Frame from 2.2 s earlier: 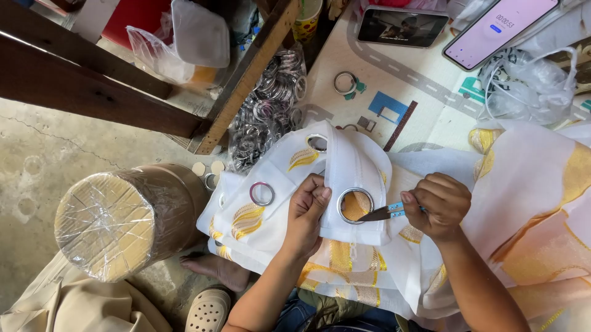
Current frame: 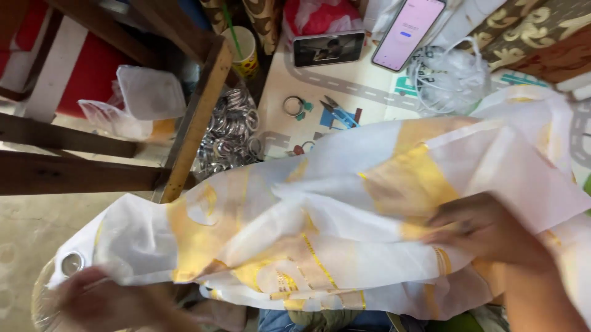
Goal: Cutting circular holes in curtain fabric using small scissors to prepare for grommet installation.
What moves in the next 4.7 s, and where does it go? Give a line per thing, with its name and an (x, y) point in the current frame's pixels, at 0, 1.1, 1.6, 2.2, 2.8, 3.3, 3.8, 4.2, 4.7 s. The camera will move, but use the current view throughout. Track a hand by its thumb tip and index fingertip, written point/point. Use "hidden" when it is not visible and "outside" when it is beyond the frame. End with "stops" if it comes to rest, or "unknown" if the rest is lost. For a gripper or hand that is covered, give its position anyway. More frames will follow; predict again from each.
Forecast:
white and gold sheer curtain: (323, 221) (303, 237) (269, 243) (244, 240) (270, 245) (270, 263) (281, 253) (289, 252) (289, 249)
right hand: (428, 241)/(429, 230) (500, 193)/(497, 185) (466, 229)/(470, 209) (434, 210)/(426, 215) (489, 200)/(477, 176) (531, 222)/(535, 200) (456, 181)/(454, 208) (405, 208)/(422, 214) (374, 249)/(342, 224)

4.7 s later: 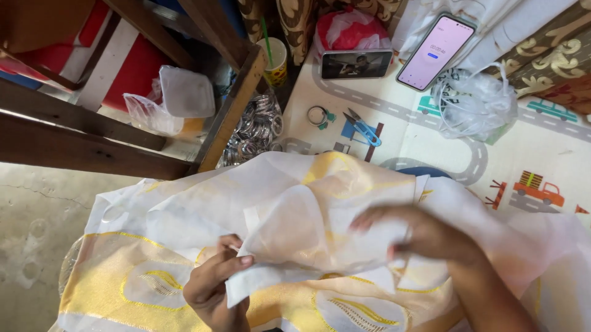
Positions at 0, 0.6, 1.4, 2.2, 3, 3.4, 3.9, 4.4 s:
white and gold sheer curtain: (309, 244) (303, 243) (271, 248) (261, 248) (258, 243) (271, 239) (292, 243) (295, 240)
small blue thread scissors: (363, 128) (363, 128) (399, 128) (362, 234) (389, 201) (358, 140) (353, 143) (353, 143)
left hand: (246, 276)/(251, 262) (308, 232)/(293, 204) (290, 233)/(274, 225) (319, 247)/(313, 236) (317, 247)/(309, 233) (309, 250)/(328, 233) (284, 227)/(281, 211) (130, 280)/(109, 279)
right hand: (390, 253)/(360, 228) (355, 133)/(363, 120) (388, 126)/(392, 132) (344, 257)/(359, 227) (380, 214)/(376, 199) (363, 144)/(361, 147) (325, 254)/(341, 204) (482, 189)/(460, 161)

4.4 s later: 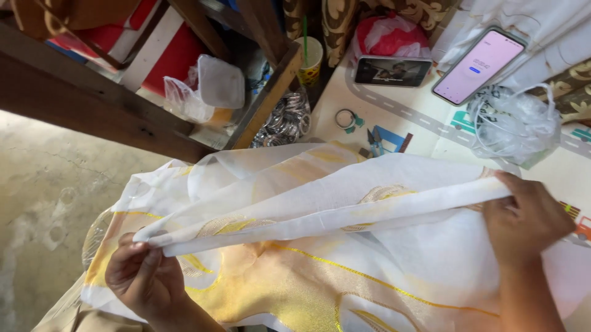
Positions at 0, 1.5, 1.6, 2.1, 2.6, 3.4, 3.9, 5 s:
white and gold sheer curtain: (319, 235) (246, 247) (249, 246) (264, 250) (314, 248) (306, 255) (312, 254) (326, 238)
small blue thread scissors: (376, 143) (376, 143) (376, 143) (376, 143) (376, 146) (344, 213) (345, 221) hidden
left hand: (157, 251)/(139, 247) (155, 229)/(98, 227) (164, 234)/(118, 235) (235, 220)/(214, 194) (280, 211)/(255, 183) (294, 232)/(259, 208) (304, 235)/(269, 207) (189, 241)/(128, 234)
right hand: (518, 209)/(496, 178) (285, 246)/(273, 215) (297, 237)/(274, 220) (343, 209)/(342, 181) (365, 161)/(386, 143) (335, 223)/(338, 213) (331, 235)/(342, 214) unknown

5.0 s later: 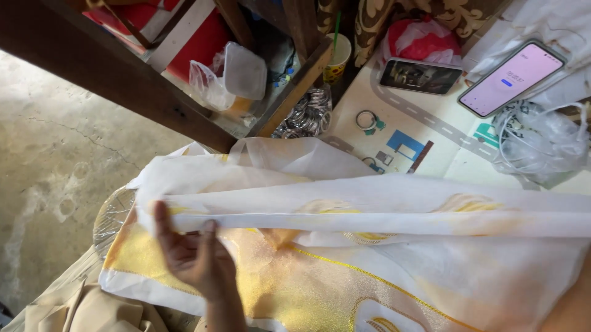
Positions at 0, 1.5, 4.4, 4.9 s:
white and gold sheer curtain: (346, 235) (335, 230) (334, 222) (323, 223)
small blue thread scissors: hidden outside hidden (405, 250)
left hand: (211, 224)/(154, 210) (405, 277)/(423, 267) (361, 239)/(358, 234) (363, 240)/(360, 241)

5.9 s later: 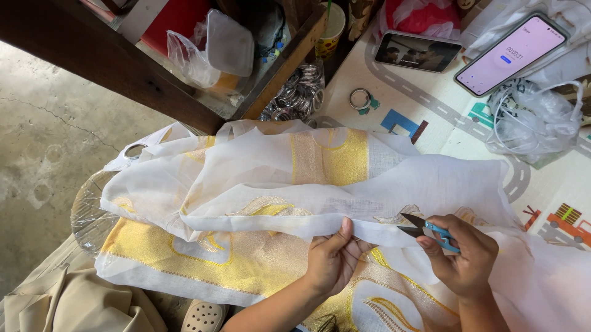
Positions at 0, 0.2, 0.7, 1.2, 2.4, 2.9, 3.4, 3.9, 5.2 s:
small blue thread scissors: (430, 232) (427, 235) (421, 235) (419, 242) (435, 235) (430, 231) (434, 229) (431, 235) (407, 258)
left hand: (347, 221)/(356, 207) (343, 218)/(349, 199) (344, 218)/(359, 212) (344, 222)/(357, 213) (346, 221)/(366, 208) (342, 211)/(342, 229) (347, 206)/(348, 231) (350, 205)/(362, 223) (343, 206)/(352, 219)
right hand: (423, 237)/(432, 225) (419, 240)/(429, 230) (409, 244)/(425, 223) (407, 251)/(429, 232) (426, 245)/(436, 226) (418, 246)/(440, 217) (419, 245)/(450, 216) (421, 254)/(443, 220) (396, 265)/(410, 237)

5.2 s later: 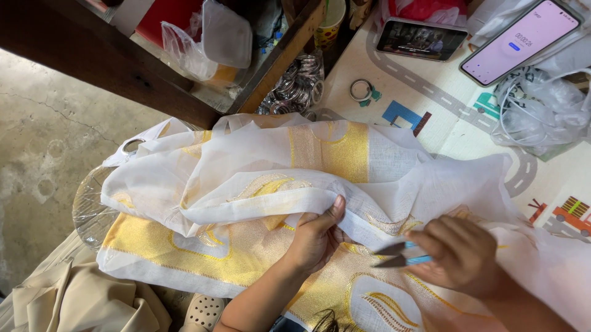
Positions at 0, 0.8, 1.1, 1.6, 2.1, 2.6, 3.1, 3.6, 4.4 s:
small blue thread scissors: (405, 255) (527, 266) (517, 271) (513, 281) (549, 322) (478, 287) (421, 237) (419, 236) (427, 231)
left hand: (342, 201)/(350, 214) (214, 182)/(215, 169) (227, 181)/(223, 169) (312, 200)/(318, 186) (391, 205)/(379, 218) (354, 194)/(360, 191) (375, 218)/(373, 217) (373, 221)/(377, 231) (376, 222)/(381, 228)
right hand: (395, 261)/(409, 233) (503, 253)/(546, 241) (516, 245)/(534, 243) (518, 262)/(524, 252) (552, 311)/(554, 291) (481, 315)/(451, 268) (411, 241)/(423, 229) (409, 243)/(423, 228) (417, 238)/(429, 224)

